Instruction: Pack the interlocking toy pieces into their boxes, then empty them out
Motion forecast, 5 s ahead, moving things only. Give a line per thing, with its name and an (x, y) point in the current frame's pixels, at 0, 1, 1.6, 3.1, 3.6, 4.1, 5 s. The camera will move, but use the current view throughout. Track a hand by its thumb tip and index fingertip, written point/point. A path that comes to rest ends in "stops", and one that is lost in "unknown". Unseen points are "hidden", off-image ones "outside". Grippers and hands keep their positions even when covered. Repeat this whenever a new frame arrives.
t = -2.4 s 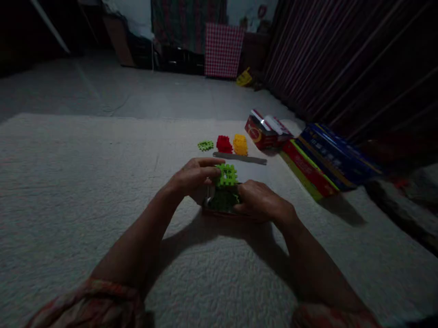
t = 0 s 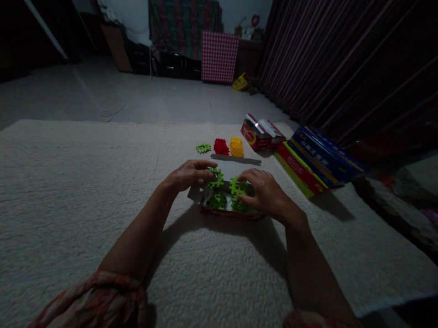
green interlocking toy piece: (216, 177) (220, 181) (220, 194) (219, 201) stops
green interlocking toy piece: (238, 188) hidden hidden (239, 202) (239, 202) (239, 202) hidden
green interlocking toy piece: (203, 149) (203, 149) (203, 149) (203, 149) (207, 146) (205, 146) (202, 165)
left hand: (216, 176)/(217, 168) (220, 182)/(224, 171) (223, 186)/(227, 170) (196, 156)/(195, 154) (207, 147)/(207, 142) (206, 151)/(208, 141) (209, 167)/(210, 146)
right hand: (240, 193)/(237, 183) (225, 194)/(219, 174) (224, 198)/(219, 187) (242, 189)/(238, 181) (242, 190)/(239, 184) (241, 190)/(238, 185) (225, 183)/(220, 162)

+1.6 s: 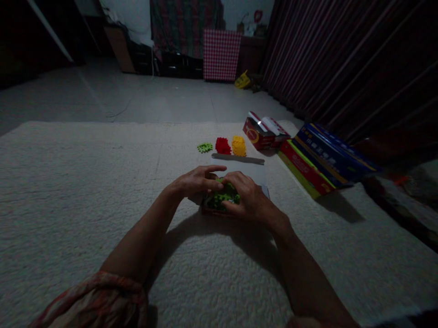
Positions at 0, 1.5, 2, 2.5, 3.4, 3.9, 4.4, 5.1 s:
green interlocking toy piece: (205, 148) (205, 148) (208, 146) (206, 146) (202, 166) (208, 173) (217, 175) (228, 184)
left hand: (224, 187)/(228, 170) (197, 156)/(196, 154) (209, 147)/(209, 141) (208, 150)/(210, 141) (210, 168)/(211, 146) (215, 180)/(223, 158) (210, 172)/(218, 154) (212, 174)/(213, 151)
right hand: (225, 199)/(220, 188) (244, 189)/(241, 181) (245, 191)/(241, 185) (243, 191)/(240, 185) (226, 184)/(221, 162) (212, 188)/(207, 168) (220, 185)/(218, 168) (230, 190)/(227, 178)

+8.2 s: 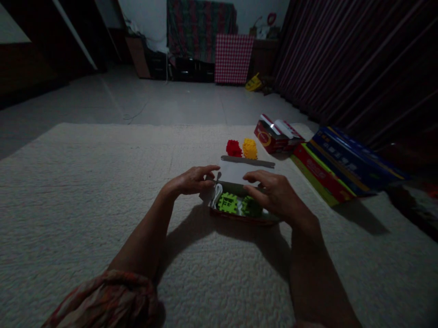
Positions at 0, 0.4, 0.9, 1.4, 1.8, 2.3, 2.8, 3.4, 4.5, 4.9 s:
red cardboard box: (243, 205) (243, 205) (246, 205) (248, 205) (251, 204) (252, 209) (254, 214) (255, 210) (241, 203) (240, 201)
left hand: (212, 182)/(220, 169) (208, 174)/(212, 166) (217, 187)/(218, 168) (219, 189)/(231, 168) (219, 188)/(225, 182) (222, 186)/(224, 183) (221, 193)/(226, 184) (223, 195)/(225, 185) (214, 189)/(217, 182) (214, 189)/(217, 181)
right hand: (246, 186)/(241, 182) (276, 178)/(282, 168) (272, 194)/(273, 180) (271, 199)/(271, 180) (282, 196)/(276, 189) (279, 210)/(275, 201) (271, 212)/(272, 205) (268, 216)/(270, 204) (259, 212)/(255, 203) (250, 217)/(246, 196)

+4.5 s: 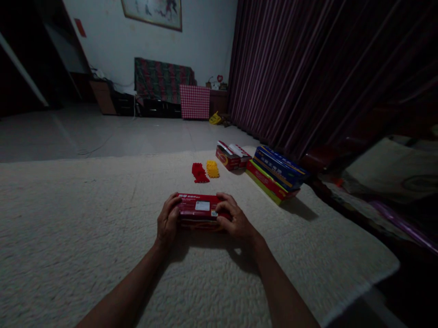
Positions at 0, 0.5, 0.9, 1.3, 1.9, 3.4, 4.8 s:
red cardboard box: (199, 211) (199, 211) (201, 210) (198, 211) (199, 213) (216, 204) (188, 206)
left hand: (177, 207)/(181, 200) (177, 207)/(181, 199) (177, 206)/(181, 199) (169, 202)/(176, 194) (176, 204)/(179, 194) unknown
right hand: (219, 219)/(215, 212) (213, 227)/(208, 208) (212, 223)/(201, 211) (212, 224)/(200, 212) (214, 225)/(206, 210) (228, 218)/(230, 204) (230, 158)/(230, 157)

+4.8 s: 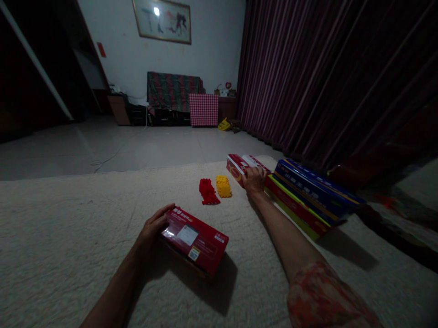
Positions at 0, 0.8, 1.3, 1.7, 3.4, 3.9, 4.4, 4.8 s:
red cardboard box: (193, 242) (194, 241) (194, 241) (193, 241) hidden (158, 204) (152, 204) (153, 204)
red cardboard box: (241, 170) (241, 171) (247, 181) (252, 193) (197, 251) stops
right hand: (244, 173)/(244, 172) (247, 170)/(245, 172) (262, 168)/(258, 167) (280, 180)/(276, 176) (227, 324)/(212, 252) (253, 176)/(249, 169) (254, 174)/(256, 170) (249, 174)/(249, 171)

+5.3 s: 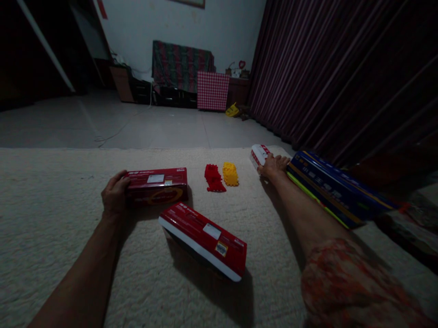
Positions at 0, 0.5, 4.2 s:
red cardboard box: (157, 186) (156, 185) (257, 164)
white and red cardboard box: (262, 158) (260, 157) (217, 211)
right hand: (259, 166)/(270, 158) (256, 165)/(265, 155) (253, 176)/(276, 170)

